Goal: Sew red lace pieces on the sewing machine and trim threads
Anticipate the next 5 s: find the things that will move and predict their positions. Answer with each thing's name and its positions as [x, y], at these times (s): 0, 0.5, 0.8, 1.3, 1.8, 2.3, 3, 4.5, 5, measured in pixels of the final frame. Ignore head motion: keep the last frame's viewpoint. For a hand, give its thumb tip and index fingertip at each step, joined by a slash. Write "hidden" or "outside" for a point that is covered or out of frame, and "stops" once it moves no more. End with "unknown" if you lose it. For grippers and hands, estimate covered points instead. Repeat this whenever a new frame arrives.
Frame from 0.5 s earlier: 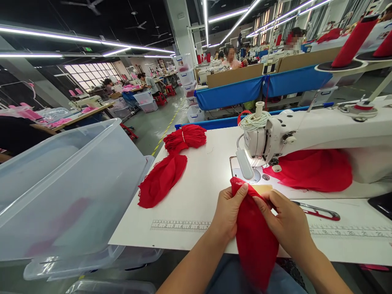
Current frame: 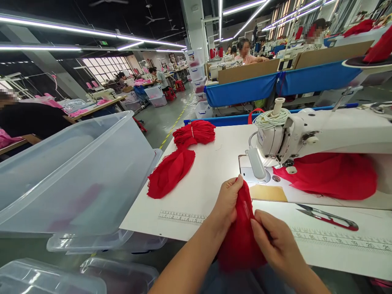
red lace fabric piece: [243, 233] [245, 230] [239, 230] [260, 225] [262, 222] stops
left hand: [247, 171]/[242, 188] [248, 174]/[238, 187] [246, 166]/[237, 184] [257, 183]/[256, 186] [259, 184]/[260, 185] [264, 188]/[264, 185] [265, 192]/[264, 187] [259, 181]/[258, 186] [255, 176]/[256, 189]
right hand: [255, 215]/[267, 236] [260, 213]/[266, 230] [254, 224]/[263, 245] [268, 190]/[266, 198] [270, 189]/[266, 193] [270, 189]/[265, 193] [271, 187]/[267, 192] [278, 187]/[277, 192] [266, 191]/[266, 194]

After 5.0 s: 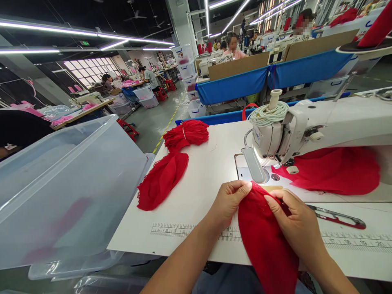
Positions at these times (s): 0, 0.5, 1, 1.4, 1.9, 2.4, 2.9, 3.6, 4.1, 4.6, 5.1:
red lace fabric piece: [266, 235] [271, 236] [255, 229] [256, 233] [251, 232] [246, 228] [245, 227] stops
black and red thread snips: [336, 217] [336, 217] [334, 225] [303, 220] [277, 201] [267, 203] stops
left hand: [255, 182]/[257, 196] [269, 202]/[261, 205] [256, 195]/[252, 199] [266, 204]/[265, 206] [264, 201]/[261, 204] [261, 198]/[258, 199] [260, 197]/[255, 200] [264, 202]/[259, 207] [260, 198]/[258, 198] [260, 198]/[258, 198] [260, 198]/[260, 203]
right hand: [269, 197]/[268, 199] [282, 193]/[281, 202] [322, 220]/[323, 218] [293, 216]/[292, 208] [269, 198]/[264, 192] [269, 210]/[266, 192] [270, 209]/[266, 194] [268, 203]/[262, 190] [270, 212]/[266, 195] [268, 209]/[265, 193] [263, 206]/[257, 194]

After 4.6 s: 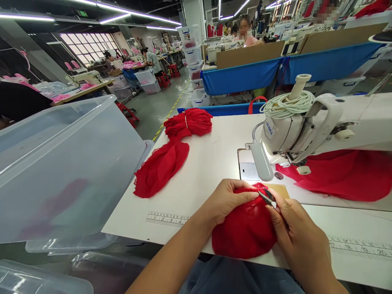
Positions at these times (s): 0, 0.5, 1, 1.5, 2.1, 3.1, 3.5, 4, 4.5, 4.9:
black and red thread snips: [270, 200] [271, 202] [293, 200] [287, 201] [275, 203] [277, 205] [275, 203] [270, 197] [278, 202] [286, 207]
left hand: [265, 196]/[261, 196] [266, 196]/[264, 201] [264, 199]/[264, 201] [267, 195]/[259, 198] [262, 192]/[261, 188] [263, 191]/[258, 191] [263, 191]/[260, 191] [265, 197]/[262, 201] [263, 197]/[264, 199] [263, 196]/[266, 196]
right hand: [271, 208]/[268, 191] [266, 205]/[259, 191] [272, 197]/[265, 187] [269, 196]/[271, 206] [272, 204]/[272, 200] [272, 206]/[272, 199] [270, 202]/[270, 197] [267, 198]/[265, 193] unknown

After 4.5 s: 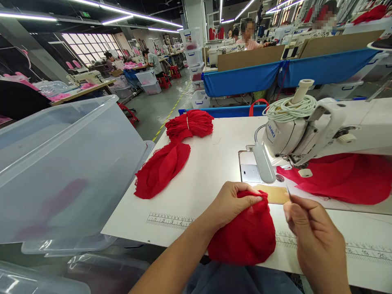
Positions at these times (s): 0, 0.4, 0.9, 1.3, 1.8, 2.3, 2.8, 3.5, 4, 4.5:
black and red thread snips: [280, 204] [289, 209] [300, 202] [274, 205] [272, 212] [286, 203] [278, 211] [300, 215] [286, 213] [273, 202]
left hand: [265, 199]/[267, 201] [266, 198]/[268, 198] [270, 200]/[265, 205] [268, 198]/[264, 201] [269, 197]/[263, 202] [267, 198]/[264, 200] [267, 202]/[271, 207] [271, 204]/[269, 212] [263, 195]/[263, 198] [262, 196]/[266, 200]

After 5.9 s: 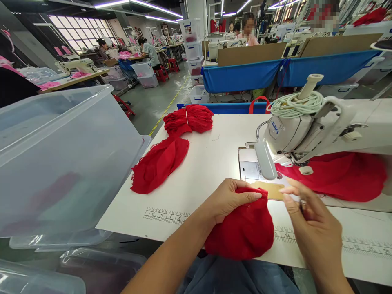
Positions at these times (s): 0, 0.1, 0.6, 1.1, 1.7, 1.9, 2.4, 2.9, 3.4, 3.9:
black and red thread snips: [300, 203] [289, 200] [270, 196] [270, 196] [269, 195] [269, 201] [272, 205] [272, 202] [272, 200] [268, 201]
right hand: [289, 198]/[286, 186] [276, 196]/[267, 189] [271, 204]/[269, 190] [269, 202]/[267, 189] [268, 201]/[265, 187] [269, 200]/[258, 195] [271, 198]/[273, 215] [270, 208]/[266, 195] [269, 208]/[266, 193] [268, 204]/[258, 194]

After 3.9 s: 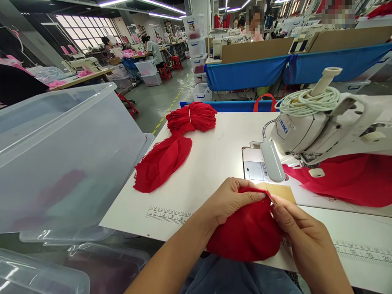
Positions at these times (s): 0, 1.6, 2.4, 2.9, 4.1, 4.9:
black and red thread snips: [273, 203] [306, 206] [322, 217] hidden [352, 218] [288, 215]
left hand: [272, 196]/[268, 197] [275, 200]/[274, 202] [279, 212]/[272, 212] [272, 196]/[270, 205] [283, 211]/[271, 202] [275, 201]/[271, 204]
right hand: [273, 207]/[262, 196] [286, 199]/[283, 203] [298, 203]/[298, 210] [246, 288]/outside [310, 199]/[306, 214] [266, 201]/[269, 193]

